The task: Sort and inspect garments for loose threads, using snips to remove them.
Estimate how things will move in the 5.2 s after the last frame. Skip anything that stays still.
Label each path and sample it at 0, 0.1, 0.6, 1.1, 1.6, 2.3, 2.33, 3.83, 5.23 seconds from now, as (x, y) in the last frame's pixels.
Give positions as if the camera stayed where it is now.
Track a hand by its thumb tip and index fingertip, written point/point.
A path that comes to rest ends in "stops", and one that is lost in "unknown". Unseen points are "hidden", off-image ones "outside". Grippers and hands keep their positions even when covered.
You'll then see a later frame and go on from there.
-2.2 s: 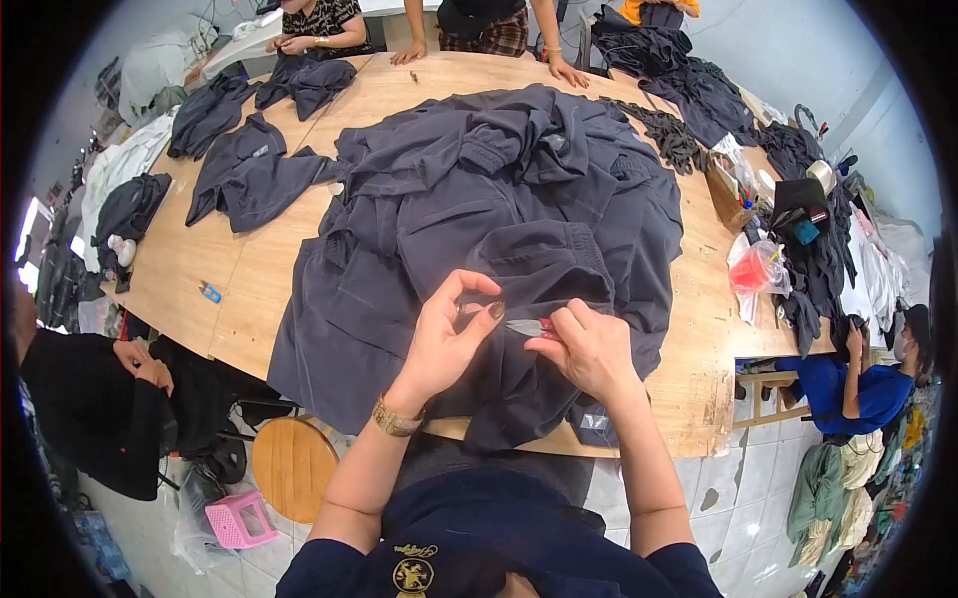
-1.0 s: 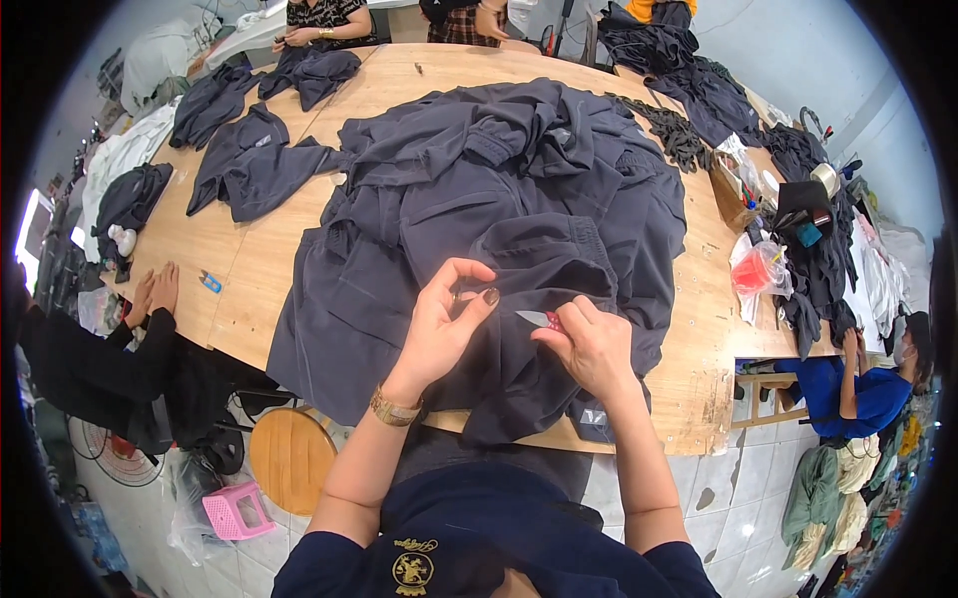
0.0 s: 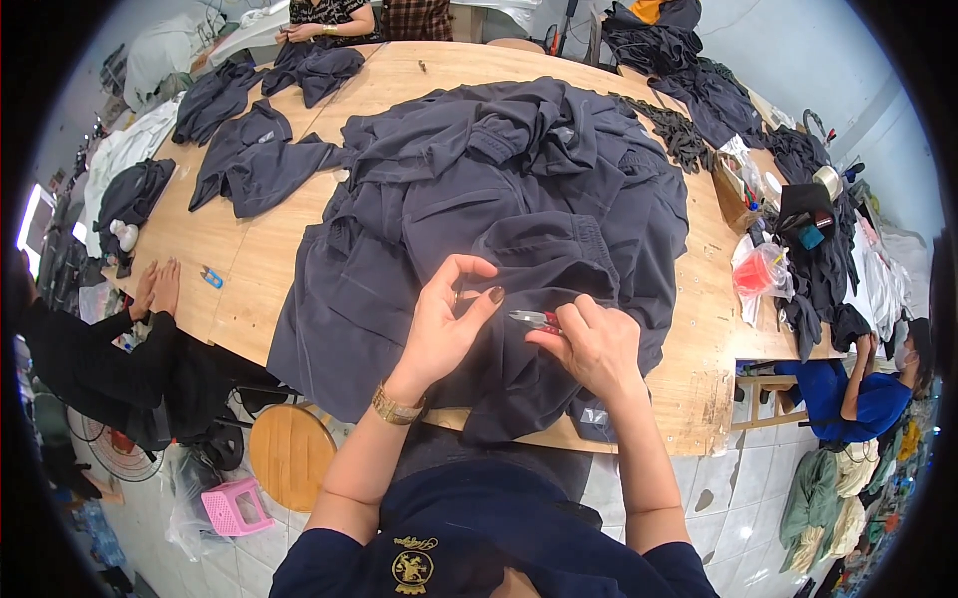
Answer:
red-handled thread snips: (542, 318) (542, 319) (551, 319) (556, 326) (541, 320) (539, 339) (531, 347) (562, 363) (563, 338)
left hand: (500, 296)/(494, 277) (500, 296)/(494, 277) (501, 294)/(494, 276) (502, 289)/(495, 273) (502, 286)/(494, 271) (426, 310)/(417, 318) (425, 321)/(420, 337) (481, 334)/(494, 325) (485, 333)/(499, 325)
right hand: (528, 339)/(569, 328) (528, 339)/(569, 328) (533, 338)/(569, 327) (530, 349)/(568, 334) (525, 337)/(565, 327) (532, 340)/(541, 328) (528, 349)/(535, 336) (531, 378)/(552, 364) (543, 351)/(557, 356)

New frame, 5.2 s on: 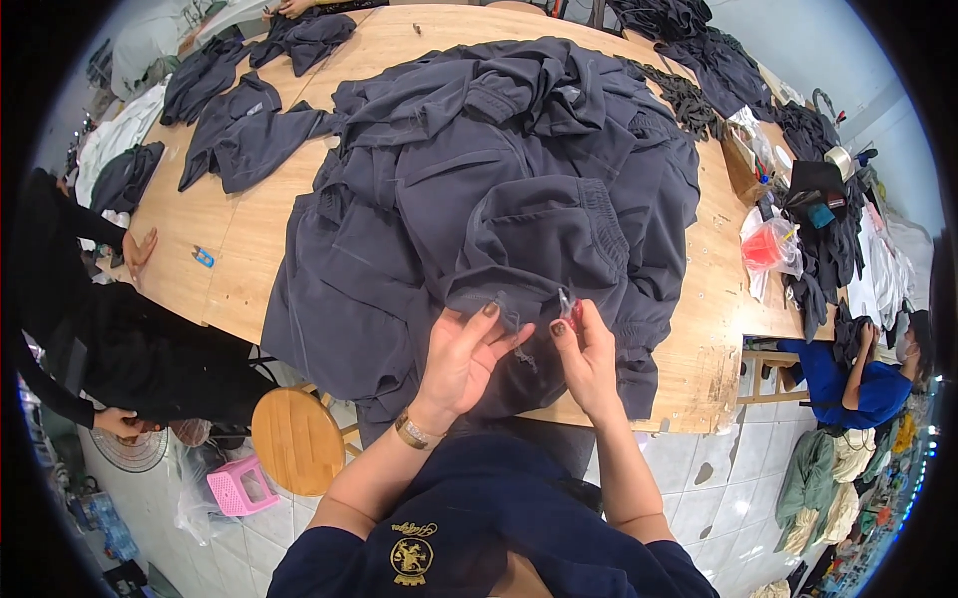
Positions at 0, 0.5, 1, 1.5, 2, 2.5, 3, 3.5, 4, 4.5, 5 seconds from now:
red-handled thread snips: (569, 309) (563, 301) (529, 275) (549, 319) (514, 343) (514, 342) (515, 342) (518, 342) (518, 340) (590, 296) (553, 319)
left hand: (484, 305)/(500, 295) (490, 314)/(502, 300) (483, 331)/(425, 282) (456, 324)/(470, 313) (442, 330)/(458, 314) (451, 336)/(465, 320) (453, 335)/(469, 321) (461, 338)/(475, 324) (468, 343)/(480, 331) (465, 335)/(455, 314) (475, 346)/(450, 314)
right hand: (547, 323)/(562, 328) (529, 309)/(528, 311) (501, 291)/(515, 304) (511, 329)/(522, 322) (500, 359)/(530, 350) (503, 356)/(534, 353) (502, 354)/(534, 355) (505, 353)/(535, 354) (506, 350)/(536, 358) (553, 303)/(585, 311) (520, 331)/(540, 325)

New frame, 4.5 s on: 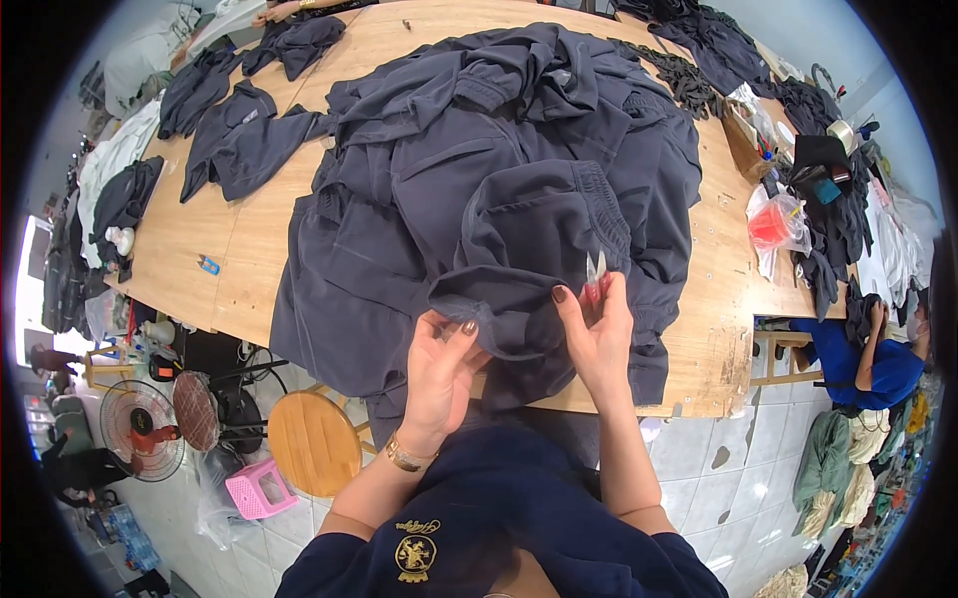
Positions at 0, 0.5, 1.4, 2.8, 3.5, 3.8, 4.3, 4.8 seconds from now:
red-handled thread snips: (593, 281) (555, 307) (516, 338) (679, 269) (662, 265) (655, 269) (643, 278) (647, 288)
dark gray shorts: (531, 269) (531, 270) (531, 271) (525, 282) (518, 273) (532, 275) (517, 274) (492, 292)
left hand: (466, 326)/(456, 306) (477, 337)/(452, 306) (486, 338)/(463, 310) (452, 267)/(463, 252) (429, 255)/(420, 227) (480, 249)/(468, 211) (465, 263)/(441, 214) (368, 295)/(374, 254)
right hand: (555, 290)/(588, 297) (523, 320)/(542, 313) (506, 354)/(533, 355) (638, 265)/(652, 273) (626, 266)/(639, 270) (621, 266)/(634, 270) (603, 272)/(621, 278) (604, 280)/(624, 290)

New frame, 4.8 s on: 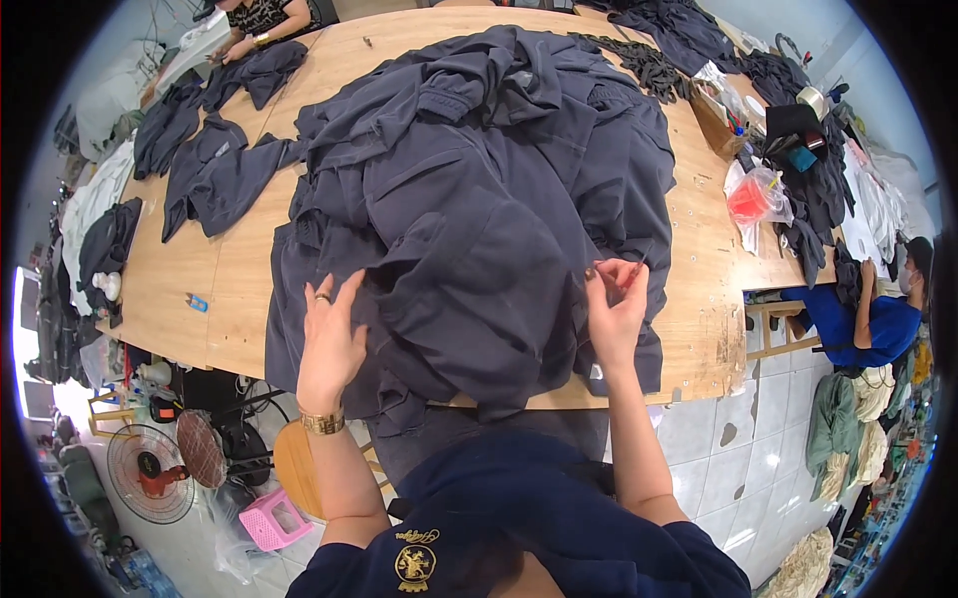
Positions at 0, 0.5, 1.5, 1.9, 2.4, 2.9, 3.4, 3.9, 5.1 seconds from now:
red-handled thread snips: (632, 278) (585, 306) (534, 296) (515, 311) (554, 306) (526, 333) (525, 332) (525, 328) (557, 311)
dark gray shorts: (479, 299) (496, 311) (501, 268) (517, 269) (513, 267) (516, 267) (518, 267) (515, 268) (507, 272)
left hand: (357, 316)/(359, 275) (461, 280)/(441, 270) (406, 283)/(417, 263) (414, 308)/(423, 301) (433, 304)/(449, 286) (450, 296)/(464, 279) (452, 300)/(467, 285) (446, 300)/(461, 284) (450, 284)/(450, 259)
right hand: (589, 274)/(610, 283) (559, 301)/(585, 304) (494, 308)/(523, 305) (483, 326)/(496, 314) (525, 320)/(538, 327) (511, 341)/(541, 342) (510, 342)/(538, 341) (510, 337)/(538, 338) (544, 291)/(562, 303)

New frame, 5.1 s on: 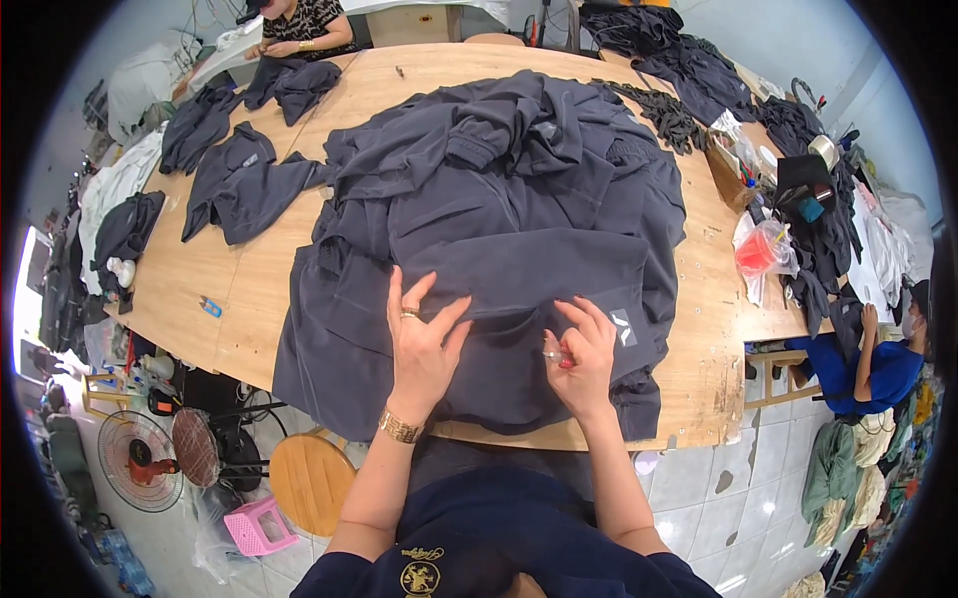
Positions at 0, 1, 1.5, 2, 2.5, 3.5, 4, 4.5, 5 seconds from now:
red-handled thread snips: (561, 357) (542, 346) (488, 368) (541, 330) (523, 340) (524, 345) (546, 320) (584, 341) (578, 371)
dark gray shorts: (516, 317) (455, 360) (435, 373) (435, 354) (421, 357) (445, 367) (453, 359) (472, 342) (477, 337)
left hand: (461, 325)/(464, 301) (386, 318)/(373, 303) (406, 331)/(392, 320) (343, 317)/(330, 311) (337, 323)/(320, 319) (396, 335)/(371, 336) (378, 333)/(354, 334) (393, 322)/(367, 324) (381, 337)/(378, 324)
right hand: (549, 338)/(566, 350) (491, 325)/(532, 338) (456, 333)/(488, 345) (487, 315)/(528, 327) (485, 302)/(512, 326) (483, 312)/(514, 331) (501, 309)/(533, 318) (577, 267)/(600, 303) (554, 345)/(570, 362)

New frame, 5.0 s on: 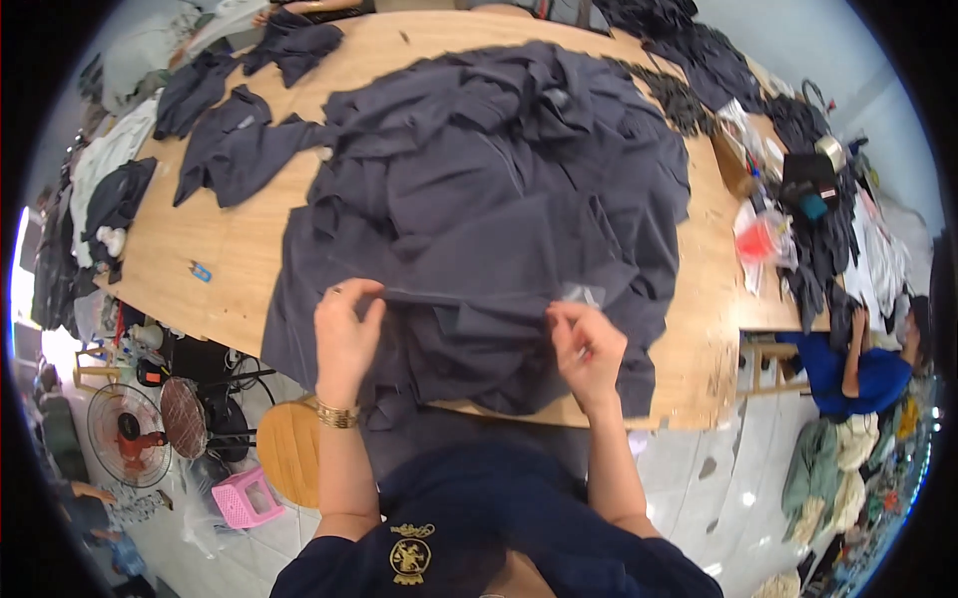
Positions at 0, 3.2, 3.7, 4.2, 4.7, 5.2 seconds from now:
red-handled thread snips: (579, 351) (647, 282) (595, 287) (607, 281) (583, 290) (601, 283)
dark gray shorts: (479, 311) (502, 298) (564, 370) (518, 329) (500, 319) (498, 317)
right hand: (557, 324)/(572, 341) (622, 273)/(620, 282) (553, 298)/(563, 291) (554, 291)/(588, 309) (545, 278)/(573, 299) (543, 279)/(573, 308)

